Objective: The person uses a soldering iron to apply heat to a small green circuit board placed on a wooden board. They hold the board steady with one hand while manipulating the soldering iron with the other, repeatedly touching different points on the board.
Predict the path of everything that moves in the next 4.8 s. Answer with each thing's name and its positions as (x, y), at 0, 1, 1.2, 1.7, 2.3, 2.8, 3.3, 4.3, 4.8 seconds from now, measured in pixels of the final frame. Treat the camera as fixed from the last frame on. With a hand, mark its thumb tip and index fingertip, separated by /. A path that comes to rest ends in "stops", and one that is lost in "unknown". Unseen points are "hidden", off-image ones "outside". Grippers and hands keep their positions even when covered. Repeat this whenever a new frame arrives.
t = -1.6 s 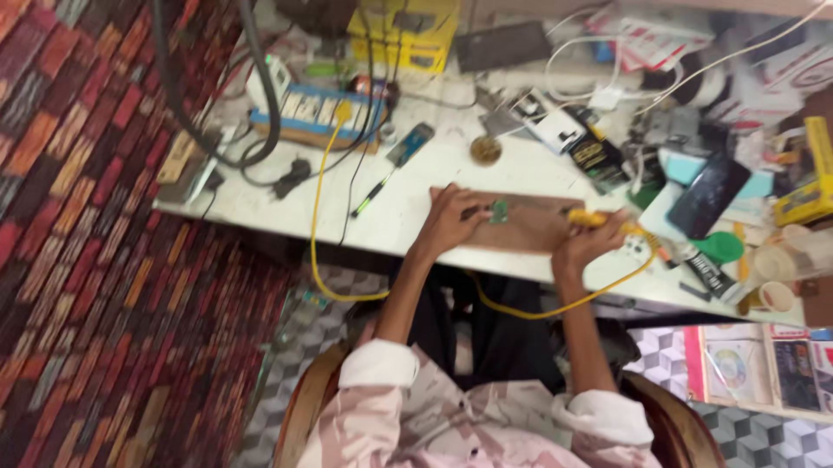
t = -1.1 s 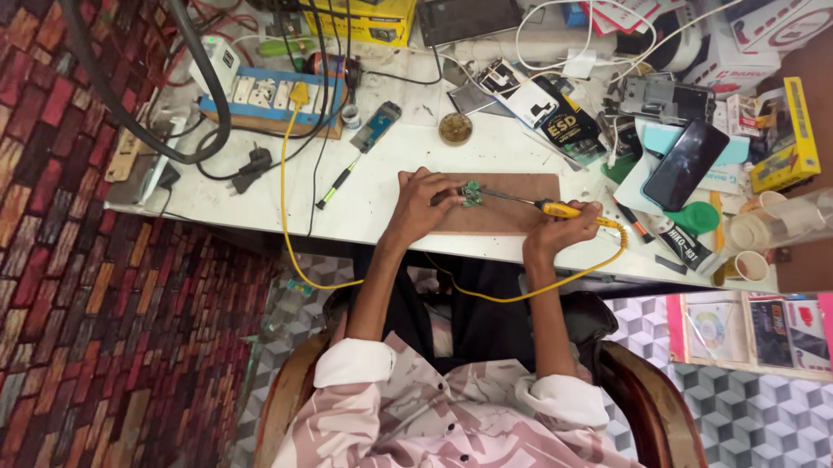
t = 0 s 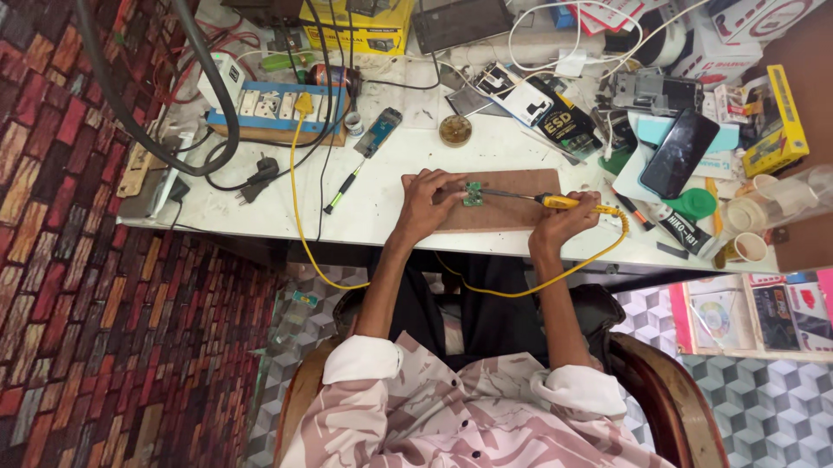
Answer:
yellow soldering iron: (554, 202) (558, 207) (552, 205) (550, 204) (549, 201) (566, 178) (524, 145) (503, 144) (505, 151)
left hand: (467, 200)/(466, 180) (466, 203)/(466, 177) (466, 202)/(465, 181) (464, 198)/(466, 196) (462, 197)/(465, 195) (462, 203)/(465, 196) (463, 202)/(463, 193) (462, 199)/(465, 193) (461, 209)/(462, 203)
right hand: (594, 194)/(579, 202) (592, 196)/(582, 207) (585, 191)/(580, 202) (584, 193)/(578, 200) (586, 187)/(573, 196) (605, 174)/(588, 177) (548, 137)/(541, 143) (520, 143)/(508, 139) (519, 149)/(508, 143)

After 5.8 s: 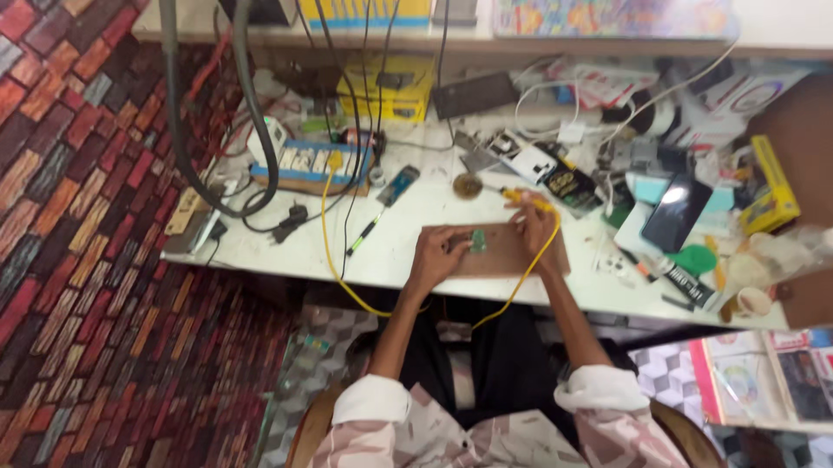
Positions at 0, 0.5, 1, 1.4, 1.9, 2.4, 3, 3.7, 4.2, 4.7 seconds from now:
yellow soldering iron: (513, 195) (513, 192) (502, 197) (501, 198) (573, 228) (555, 238) (549, 236) (546, 238) stops
right hand: (525, 197)/(514, 195) (523, 194)/(515, 189) (510, 196)/(503, 190) (507, 200)/(501, 193) (612, 236)/(585, 230) (588, 228)/(569, 238) (581, 224)/(566, 234) stops

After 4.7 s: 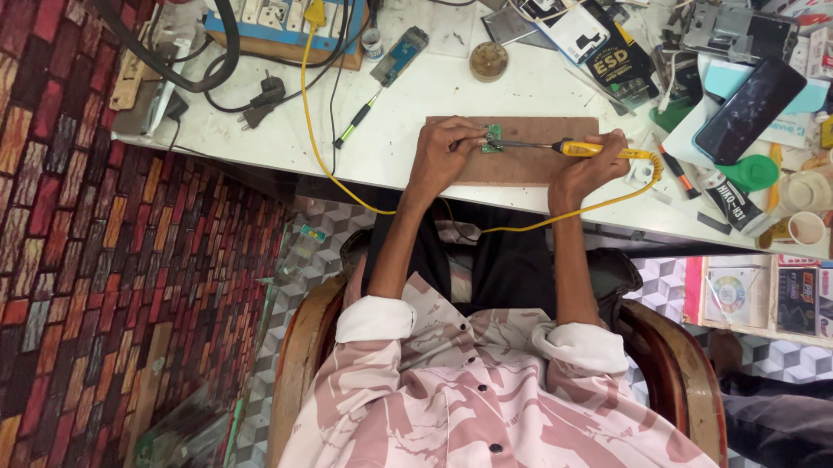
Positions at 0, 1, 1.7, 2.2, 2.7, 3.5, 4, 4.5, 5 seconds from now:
yellow soldering iron: (575, 148) (542, 144) (521, 129) (579, 124) (582, 141) (577, 135) (574, 138) (562, 138) (550, 148)
right hand: (621, 137)/(598, 144) (572, 121)/(558, 140) (527, 104)/(529, 122) (629, 112)/(600, 123) (633, 131)/(595, 143) (626, 118)/(591, 137) (623, 121)/(589, 136) (608, 115)/(582, 137) (583, 129)/(579, 162)

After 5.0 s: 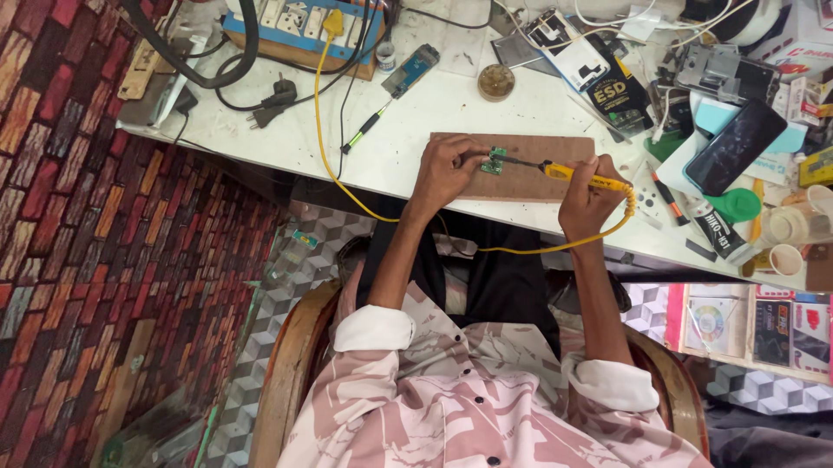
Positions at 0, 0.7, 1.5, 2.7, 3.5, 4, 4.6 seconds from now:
yellow soldering iron: (557, 170) (565, 171) (561, 163) (582, 146) (579, 149) (580, 148) (559, 137)
right hand: (591, 155)/(585, 186) (600, 156)/(590, 184) (594, 145)/(589, 174) (619, 132)/(602, 138) (627, 134)/(594, 148) (627, 134)/(597, 145) (567, 115)/(563, 128)

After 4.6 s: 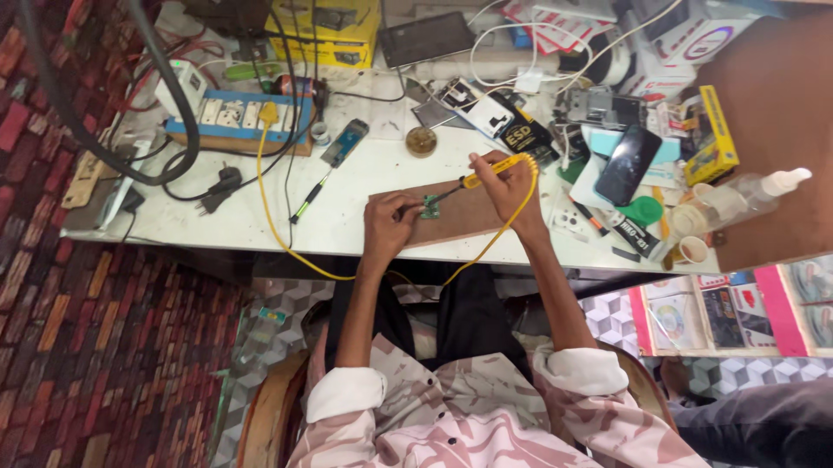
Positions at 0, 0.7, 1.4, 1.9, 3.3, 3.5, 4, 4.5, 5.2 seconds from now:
yellow soldering iron: (474, 179) (485, 202) (489, 199) (530, 200) (537, 202) (530, 200) (514, 190) (512, 194) (507, 196)
left hand: (421, 208)/(420, 201) (420, 205)/(422, 199) (421, 208)/(420, 200) (419, 213)/(418, 202) (421, 207)/(417, 194) (421, 209)/(417, 194) (420, 209)/(415, 194) (426, 209)/(418, 189) (428, 213)/(418, 184)
right hand: (474, 161)/(476, 172) (478, 206)/(484, 195) (481, 204)/(484, 195) (534, 205)/(530, 195) (540, 202)/(536, 197) (538, 194)/(531, 197) (520, 182)/(515, 195) (517, 188)/(513, 198) (510, 185)/(506, 202)

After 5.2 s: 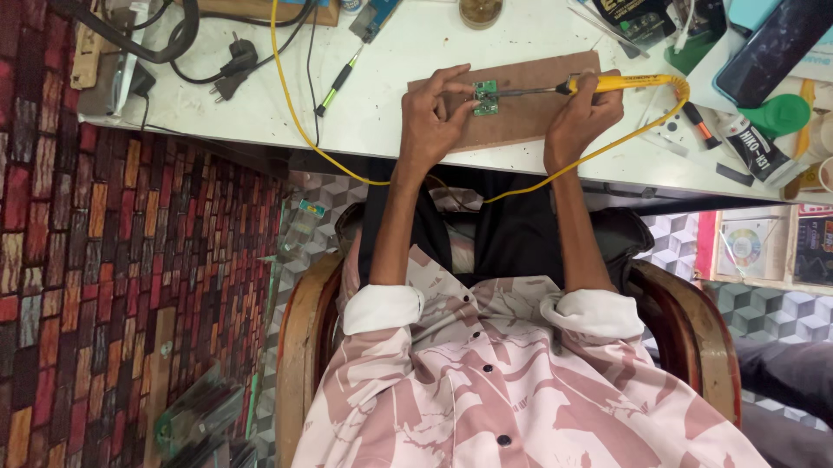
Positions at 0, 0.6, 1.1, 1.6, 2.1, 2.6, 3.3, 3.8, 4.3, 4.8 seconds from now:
yellow soldering iron: (582, 86) (580, 85) (578, 84) (576, 85) (577, 82) (580, 87) (577, 86) (584, 85) (577, 1) (552, 6)
right hand: (590, 71)/(579, 94) (591, 68)/(581, 92) (586, 70)/(576, 89) (584, 70)/(573, 91) (583, 69)/(573, 95) (586, 71)/(580, 97) (584, 70)/(575, 93) (592, 70)/(581, 85) outside outside/(544, 5)

